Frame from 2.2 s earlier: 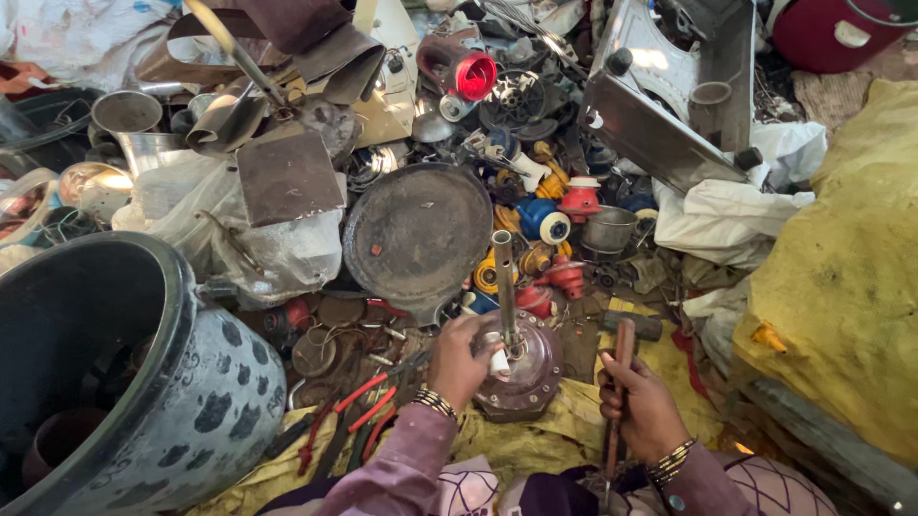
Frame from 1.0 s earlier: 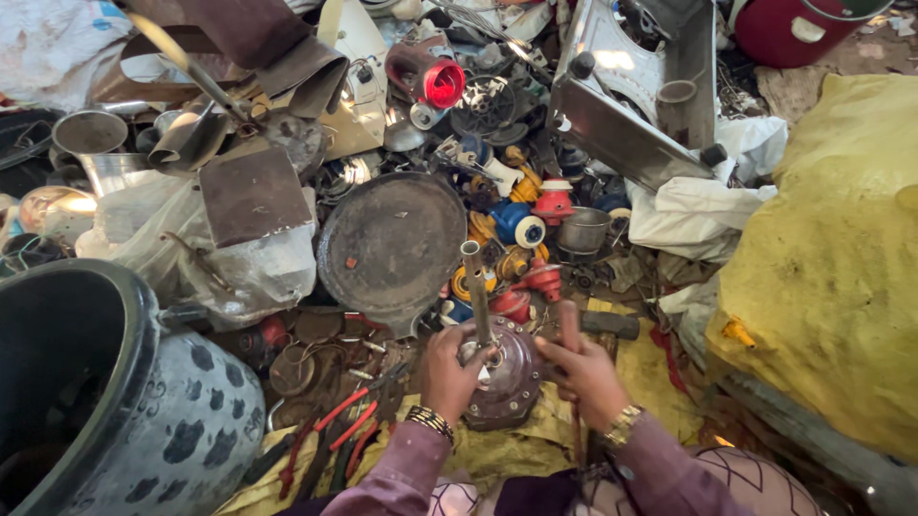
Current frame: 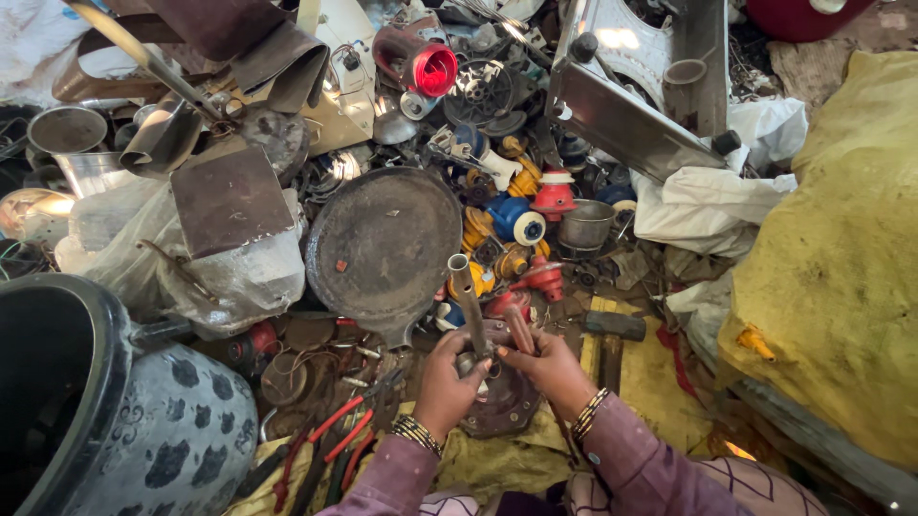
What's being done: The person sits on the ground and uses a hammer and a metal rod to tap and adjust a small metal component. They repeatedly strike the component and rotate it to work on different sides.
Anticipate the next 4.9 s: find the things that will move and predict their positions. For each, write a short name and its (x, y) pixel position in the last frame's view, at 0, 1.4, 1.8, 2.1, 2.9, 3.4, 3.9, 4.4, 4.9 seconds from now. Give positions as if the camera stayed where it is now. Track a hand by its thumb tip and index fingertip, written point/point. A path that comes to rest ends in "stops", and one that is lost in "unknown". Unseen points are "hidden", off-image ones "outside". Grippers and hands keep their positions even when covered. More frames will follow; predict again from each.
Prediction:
maroon fan motor with upright metal shaft: (495, 384) (502, 372) (500, 375) (504, 374) (502, 376) (499, 378) (474, 369) stops
metal rod tool with reddish handle: (539, 373) (583, 341) (577, 344) (581, 346) (546, 347) (541, 361) (521, 351) (538, 346) (553, 343)
left hand: (490, 363)/(481, 341) (512, 385)/(500, 326) (517, 376)/(501, 327) (517, 379)/(505, 329) (509, 378)/(506, 327) (513, 373)/(494, 317) (530, 371)/(528, 368) (546, 376)/(542, 365) (555, 389)/(535, 367)
right hand: (502, 355)/(497, 338) (597, 315)/(579, 327) (596, 319)/(575, 325) (598, 323)/(577, 332) (550, 345)/(551, 280) (533, 360)/(540, 310) (509, 370)/(507, 323) (522, 346)/(523, 295) (530, 349)/(542, 292)

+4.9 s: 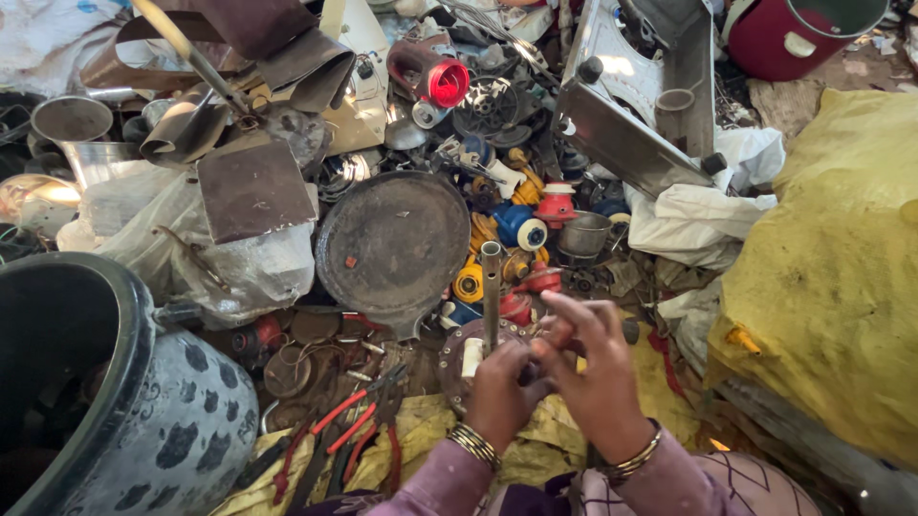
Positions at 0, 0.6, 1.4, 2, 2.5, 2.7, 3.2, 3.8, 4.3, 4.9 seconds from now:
metal rod tool with reddish handle: (554, 341) (570, 348) (607, 402) (597, 398) (589, 395) hidden hidden hidden hidden hidden
left hand: (552, 388)/(533, 365) (527, 406)/(528, 396) (525, 403)/(522, 401) (524, 391)/(522, 388) (497, 360)/(501, 363) (500, 365)/(499, 374) (525, 391)/(531, 381) (534, 384)/(545, 371) (530, 390)/(549, 362) (545, 389)/(548, 351)
right hand: (535, 344)/(549, 291) (561, 353)/(572, 350) (540, 386)/(538, 379) (540, 382)/(547, 374) (534, 382)/(537, 378) (527, 377)/(526, 369) (568, 346)/(559, 344) (568, 358)/(567, 345) (564, 358)/(566, 349) (567, 360)/(569, 352)

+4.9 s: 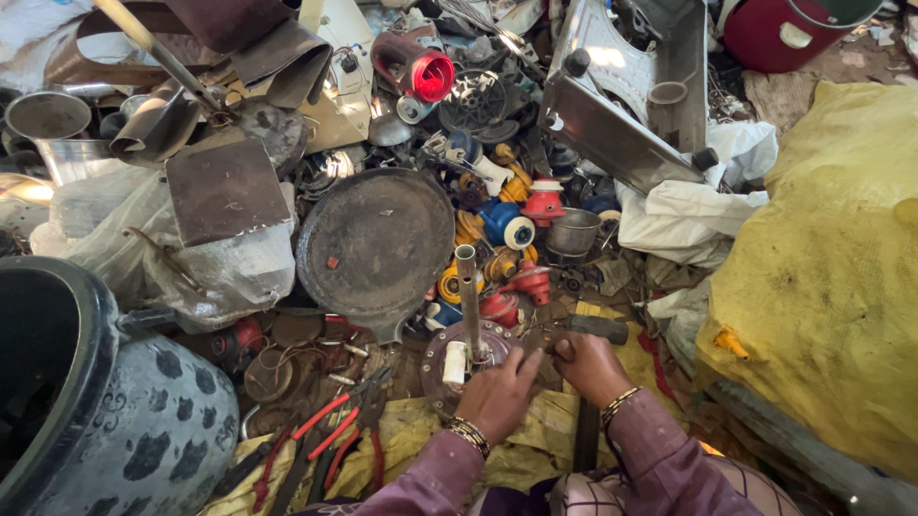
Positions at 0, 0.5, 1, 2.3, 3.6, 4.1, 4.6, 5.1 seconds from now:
maroon fan motor with upright metal shaft: (472, 364) (473, 364) (473, 365) (473, 365) (473, 365) (476, 378) (459, 384) (469, 380)
left hand: (532, 388)/(535, 350) (519, 395)/(547, 347) (516, 393)/(546, 349) (517, 387)/(543, 344) (531, 380)/(536, 354) (423, 344)/(438, 353) (410, 361)/(407, 350) (439, 388)/(432, 380)
right hand: (555, 358)/(557, 350) (554, 359)/(566, 355) (553, 357)/(566, 355) (551, 362)/(572, 361) (551, 362)/(560, 356) (534, 370)/(542, 365) (512, 394)/(534, 389) (527, 364)/(530, 362)

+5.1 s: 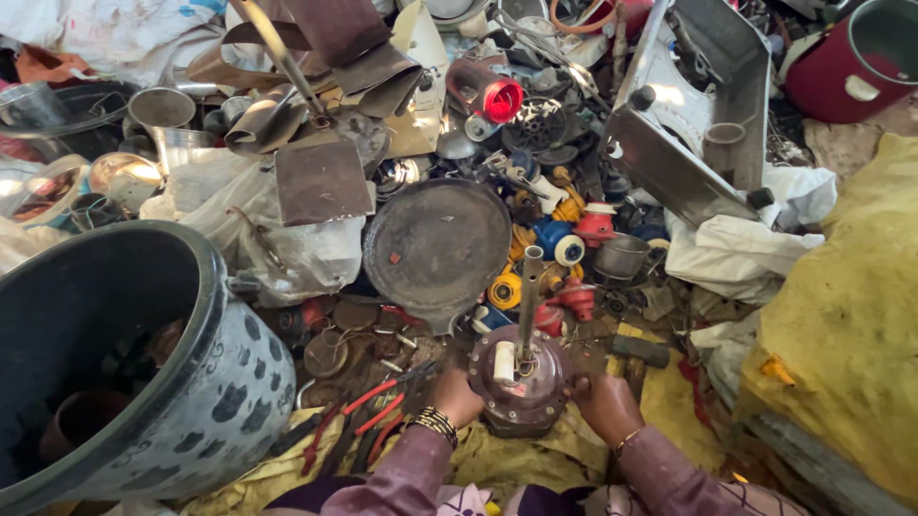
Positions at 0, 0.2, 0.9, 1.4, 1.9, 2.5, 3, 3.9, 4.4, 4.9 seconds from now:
left hand: (485, 391)/(478, 385) (489, 396)/(479, 393) (477, 389)/(479, 368) (486, 404)/(476, 399) (488, 396)/(474, 388) (496, 394)/(477, 388) (510, 411)/(507, 409) (540, 422)/(542, 421) (537, 422)/(538, 422) (508, 422)/(501, 411)
right hand: (572, 380)/(574, 379) (573, 371)/(576, 352) (565, 411)/(574, 376) (589, 380)/(592, 366) (554, 408)/(561, 408) (556, 411)/(562, 403) (554, 409)/(558, 397) (592, 379)/(590, 376) (583, 387)/(587, 379) (558, 399)/(549, 396)

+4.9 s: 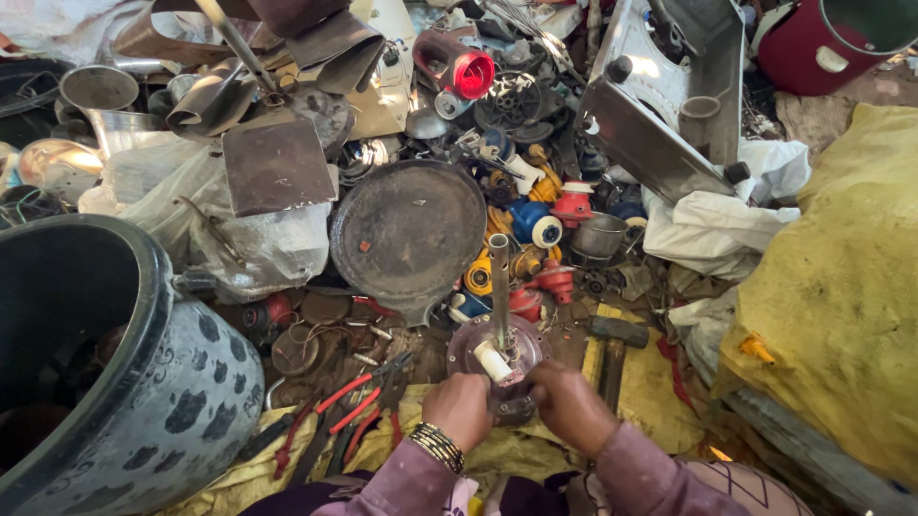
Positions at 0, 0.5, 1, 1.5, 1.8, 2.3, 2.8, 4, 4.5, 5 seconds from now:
metal rod tool with reddish handle: hidden hidden (610, 412) (604, 414) (606, 413) (579, 346) hidden hidden hidden (567, 435)
left hand: (486, 412)/(479, 401) (496, 413)/(480, 399) (496, 410)/(483, 398) (495, 409)/(484, 398) (495, 407)/(484, 398) (497, 407)/(485, 396) (508, 401)/(498, 394) (499, 377)/(499, 414) (448, 360)/(442, 361) (462, 382)/(448, 376)
right hand: (537, 386)/(527, 384) (536, 391)/(533, 387) (528, 397)/(540, 387) (533, 394)/(537, 389) (536, 399)/(537, 390) (576, 407)/(560, 393) (531, 405)/(530, 392) (529, 404)/(528, 387) (533, 409)/(558, 395) (539, 400)/(551, 365)

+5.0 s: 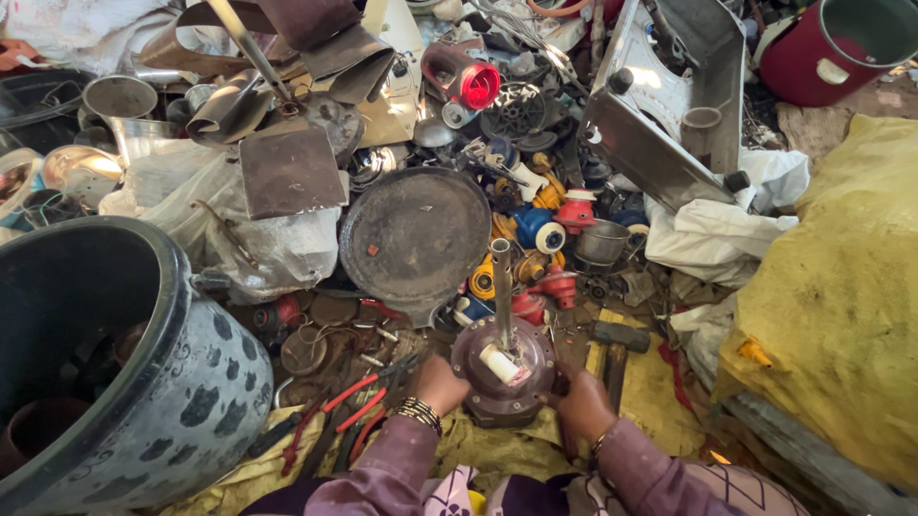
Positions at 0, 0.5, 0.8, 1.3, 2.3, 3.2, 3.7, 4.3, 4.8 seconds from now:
left hand: (463, 380)/(450, 374) (478, 394)/(467, 390) (474, 383)/(461, 377) (481, 388)/(465, 383) (491, 353)/(480, 384) (497, 359)/(481, 383) (500, 362)/(484, 385) (504, 369)/(483, 391) (507, 371)/(493, 400)
right hand: (539, 399)/(551, 364) (556, 364)/(556, 344) (532, 391)/(543, 381) (537, 395)/(541, 379) (538, 392)/(538, 370) (543, 388)/(534, 369) (541, 389)/(540, 369) (531, 389)/(536, 380) (552, 376)/(547, 364)

